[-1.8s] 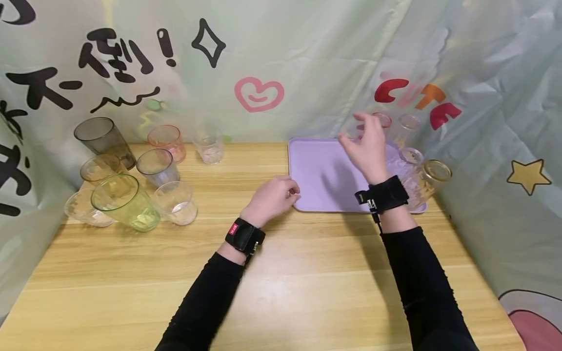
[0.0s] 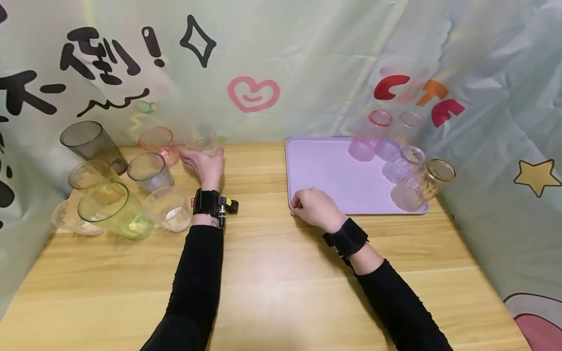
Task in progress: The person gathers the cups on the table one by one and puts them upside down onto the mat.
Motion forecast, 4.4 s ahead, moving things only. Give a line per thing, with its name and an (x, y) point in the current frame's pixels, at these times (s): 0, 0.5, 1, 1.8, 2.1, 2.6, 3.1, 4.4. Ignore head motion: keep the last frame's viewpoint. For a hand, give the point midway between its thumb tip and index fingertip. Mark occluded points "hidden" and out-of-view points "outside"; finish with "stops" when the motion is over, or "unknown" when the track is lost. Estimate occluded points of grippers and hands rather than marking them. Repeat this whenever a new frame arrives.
clear faceted cup: (203, 143) (204, 144) (216, 155) (250, 150) (272, 153) (294, 161) (299, 164) (363, 136)
left hand: (202, 145) (207, 146) (219, 147) (250, 138) (268, 140) (292, 147) (298, 151) (292, 183)
right hand: (297, 211) (297, 213) (298, 213) (295, 177) (301, 166) (304, 166) (304, 167) (369, 128)

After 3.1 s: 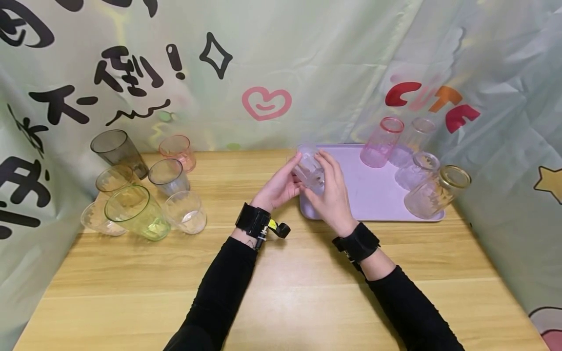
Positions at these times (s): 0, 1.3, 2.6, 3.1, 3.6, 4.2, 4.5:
clear faceted cup: (310, 169) (373, 141) (379, 170) (380, 169) stops
left hand: (309, 157) (304, 188) (306, 191) (305, 192) (305, 189) (273, 171) (240, 169)
right hand: (315, 171) (379, 133) (392, 156) (392, 159) (386, 149) (350, 157) (327, 177)

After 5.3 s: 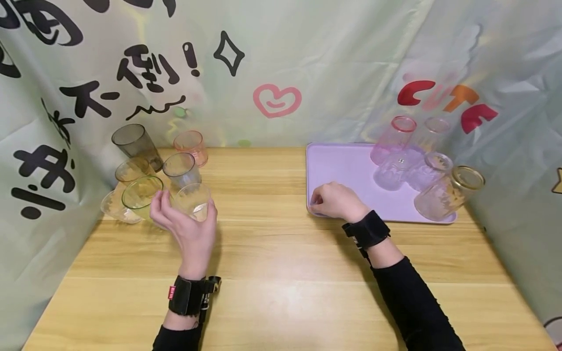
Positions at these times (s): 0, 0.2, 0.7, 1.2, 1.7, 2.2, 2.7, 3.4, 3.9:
clear smooth cup: (194, 203) (194, 203) (194, 203) (194, 202) (195, 200) (220, 179) (260, 162) (294, 169) (300, 165)
left hand: (192, 195) (196, 203) (199, 211) (201, 208) (204, 205) (221, 185) (260, 163) (293, 174) (297, 176)
right hand: (316, 209) (317, 209) (317, 212) (317, 213) (317, 207) (313, 174) (308, 165) (299, 171) (308, 165)

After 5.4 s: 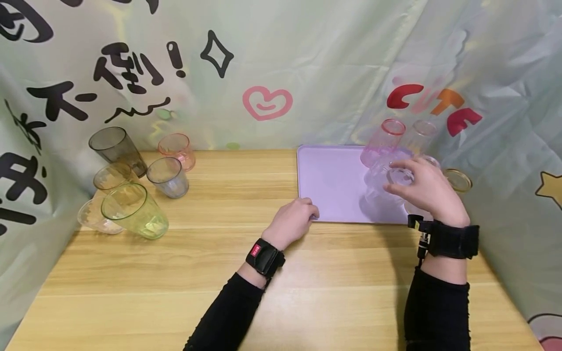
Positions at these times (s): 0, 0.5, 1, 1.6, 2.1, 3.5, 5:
clear smooth cup: (389, 185) (389, 197) (389, 198) (395, 201) stops
tall green cup: (135, 211) (135, 211) (135, 211) (135, 211) (135, 211) (135, 211) (147, 204)
left hand: (319, 218) (319, 219) (318, 218) (316, 217) (290, 192) (126, 209) (142, 203)
right hand: (393, 177) (395, 188) (394, 191) (378, 164) (339, 172) (309, 217) (311, 219)

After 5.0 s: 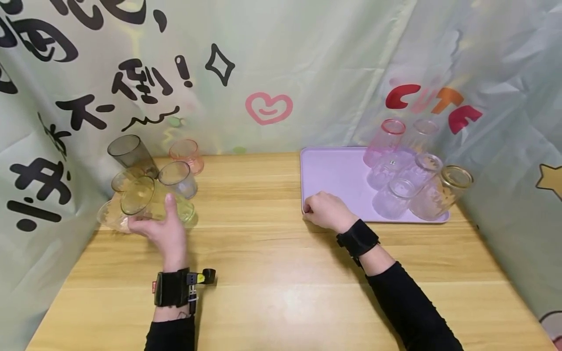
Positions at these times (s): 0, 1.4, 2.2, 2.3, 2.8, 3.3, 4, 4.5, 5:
tall green cup: (158, 203) (261, 178) (288, 174) (294, 169) (330, 135) (338, 131) (346, 139) (350, 143) (351, 145)
left hand: (153, 202) (251, 180) (280, 181) (288, 182) (321, 201) (324, 219) stops
right hand: (312, 217) (286, 185) (299, 175) (307, 169) (343, 129) (346, 116) (351, 124) (355, 127) (356, 128)

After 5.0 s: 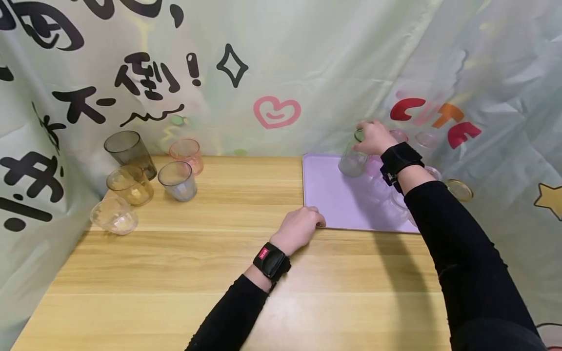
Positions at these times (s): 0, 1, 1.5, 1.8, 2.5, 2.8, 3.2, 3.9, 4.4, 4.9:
blue-gray translucent cup: (178, 181) (178, 181) (178, 181) (178, 181) (178, 178) (178, 178) (180, 176) (205, 173) (228, 167) (265, 172)
left hand: (325, 225) (302, 197) (238, 161) (190, 157) (178, 175) (179, 177) (182, 176) (198, 166) (220, 164) (258, 167)
right hand: (361, 137) (356, 133) (333, 173) (320, 211) (315, 227) (316, 227) (315, 227) (311, 203) (309, 184) (305, 184)

